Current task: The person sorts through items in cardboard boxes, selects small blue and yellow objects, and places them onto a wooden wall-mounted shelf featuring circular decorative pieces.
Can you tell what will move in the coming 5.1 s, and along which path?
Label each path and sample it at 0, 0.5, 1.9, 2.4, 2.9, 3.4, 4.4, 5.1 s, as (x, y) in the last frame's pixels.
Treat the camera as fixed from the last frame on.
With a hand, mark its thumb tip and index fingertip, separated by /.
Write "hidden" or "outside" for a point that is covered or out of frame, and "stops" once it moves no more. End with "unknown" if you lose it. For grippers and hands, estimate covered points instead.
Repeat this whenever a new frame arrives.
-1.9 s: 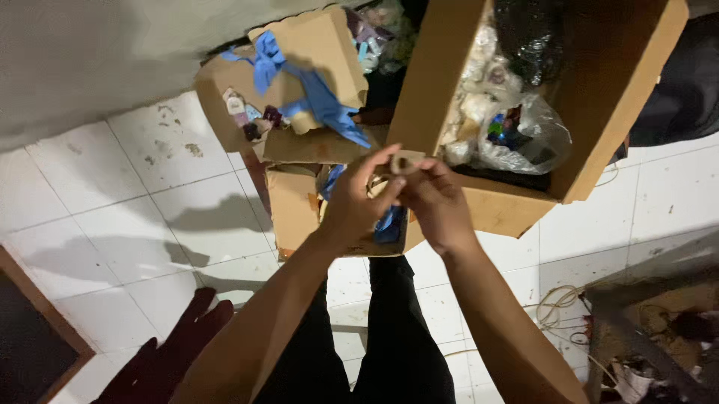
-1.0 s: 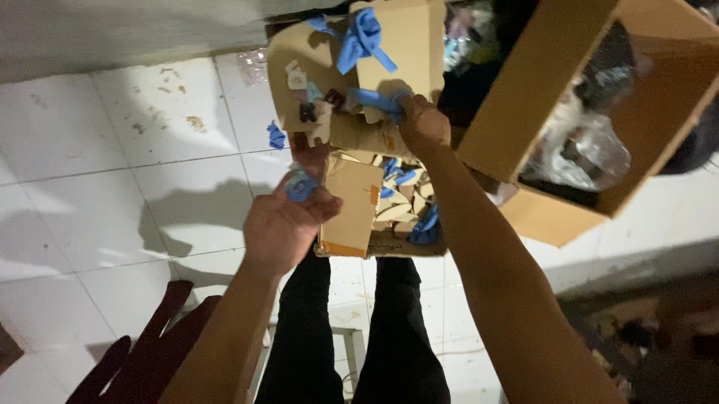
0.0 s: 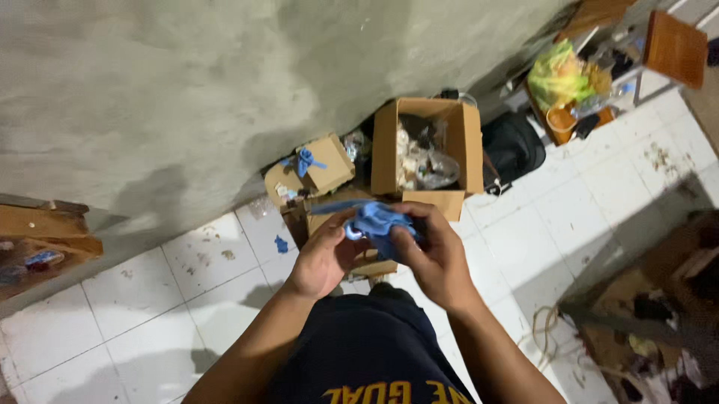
small blue resin letter: (354, 229) hidden (561, 153) hidden hidden hidden hidden (578, 178)
blue cloth scrap: (382, 222) (475, 193) (515, 202) (504, 185) (508, 176) (527, 175) (514, 186) (516, 158)
left hand: (342, 230)/(367, 210) (511, 227)/(513, 179) (574, 212)/(562, 149) (615, 206)/(599, 150) (631, 217)/(605, 174) (678, 232)/(640, 206) (625, 212)/(604, 205) (597, 194)/(579, 177)
right hand: (397, 229)/(395, 208) (536, 228)/(539, 210) (644, 216)/(625, 197) (583, 182)/(571, 176) (599, 195)/(612, 176) (638, 187)/(651, 167) (621, 196)/(617, 184) (620, 188)/(618, 172)

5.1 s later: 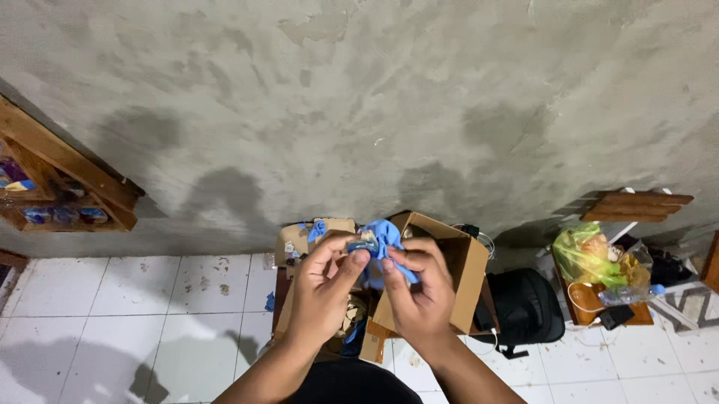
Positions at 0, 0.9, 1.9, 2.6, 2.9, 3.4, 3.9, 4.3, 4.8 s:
small blue resin letter: (362, 242) (355, 232) (344, 221) (289, 204) (212, 195) (94, 201) (57, 198) (75, 196) (137, 203)
blue cloth scrap: (386, 245) (379, 244) (362, 229) (324, 222) (298, 229) (259, 208) (237, 222) (249, 222) (288, 215)
left hand: (366, 257)/(372, 247) (359, 247)/(369, 228) (352, 232)/(354, 210) (290, 218)/(296, 200) (203, 210)/(212, 191) (96, 213)/(104, 190) (54, 212)/(67, 188) (67, 210)/(84, 188) (135, 213)/(136, 200)
right hand: (391, 263)/(392, 250) (387, 250)/(385, 241) (373, 224)/(373, 218) (309, 213)/(307, 206) (237, 220)/(234, 212) (111, 202)/(117, 191) (63, 214)/(64, 211) (84, 214)/(82, 214) (178, 207)/(174, 202)

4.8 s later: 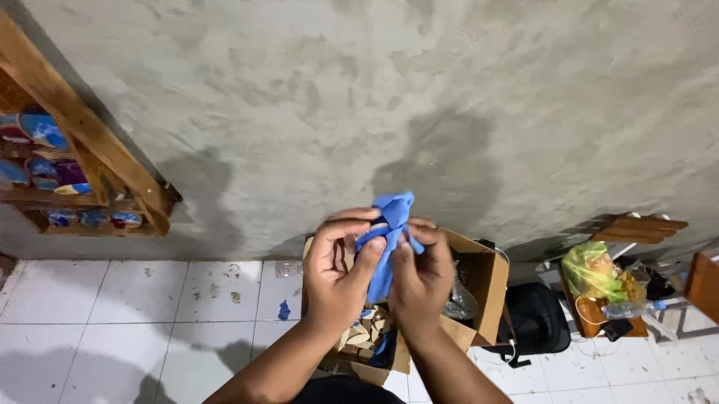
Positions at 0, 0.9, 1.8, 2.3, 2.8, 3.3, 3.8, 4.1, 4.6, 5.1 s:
small blue resin letter: (372, 233) (455, 223) (460, 229) (456, 225) (412, 270) (388, 276) (336, 276) (225, 302) (29, 300) outside
blue cloth scrap: (390, 233) (387, 253) (411, 263) (406, 256) (397, 346) (359, 255) stops
left hand: (375, 243)/(366, 230) (463, 231)/(445, 219) (464, 241)/(459, 231) (458, 236)/(454, 225) (412, 271)/(411, 264) (392, 284)/(388, 275) (338, 286)/(337, 274) (209, 311)/(217, 297) outside outside
right hand: (395, 236)/(392, 232) (462, 244)/(458, 243) (477, 222)/(468, 231) (462, 225)/(454, 226) (416, 344)/(413, 337) (412, 270)/(418, 273) (355, 277)/(346, 263) (239, 316)/(238, 315) (61, 315)/(67, 308) outside

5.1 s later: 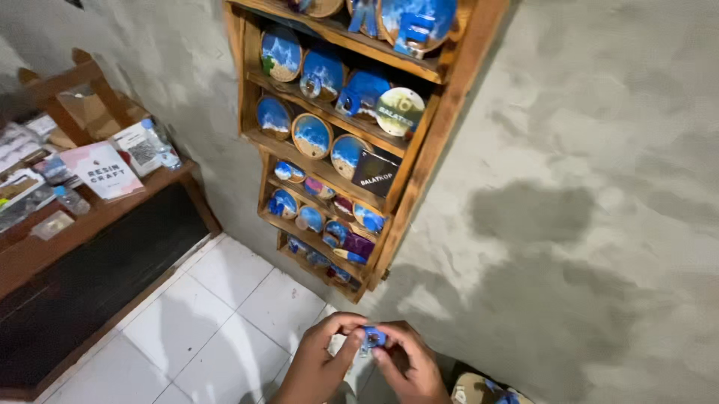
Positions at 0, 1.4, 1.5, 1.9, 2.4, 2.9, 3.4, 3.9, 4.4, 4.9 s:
small blue resin letter: (371, 339) (357, 80) (367, 86) (290, 124) (240, 105) (246, 105) (239, 102) (234, 99) (236, 100) (237, 105)
left hand: (361, 326)/(367, 321) (335, 76)/(340, 68) (333, 79)/(340, 72) (222, 81)/(229, 77) (223, 102)/(206, 73) (238, 108)/(220, 70) (238, 109)/(222, 70) (240, 110)/(223, 76) (239, 107)/(226, 86) (230, 107)/(221, 87)
right hand: (378, 346)/(376, 325) (361, 97)/(374, 84) (365, 97)/(378, 82) (293, 134)/(297, 115) (241, 115)/(244, 105) (248, 113)/(248, 105) (240, 118)/(238, 106) (227, 125)/(232, 109) (230, 129)/(232, 107) (232, 136)/(239, 114)

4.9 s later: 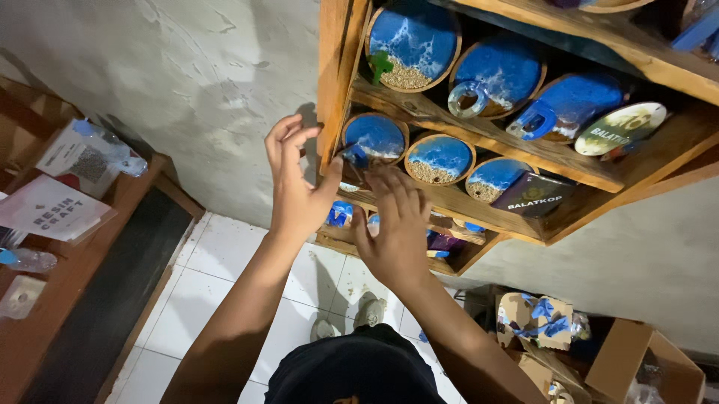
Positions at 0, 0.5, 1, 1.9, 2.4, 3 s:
left hand: (337, 159)/(319, 131) (335, 162)/(320, 139) (337, 163)/(319, 142) (343, 167)/(318, 160) (344, 158)/(322, 153) (353, 270)/(347, 253)
right hand: (357, 207)/(365, 173) (347, 195)/(354, 160) (347, 160)/(355, 152) (365, 164)/(374, 170) (365, 163)/(375, 171) (411, 316)/(409, 314)

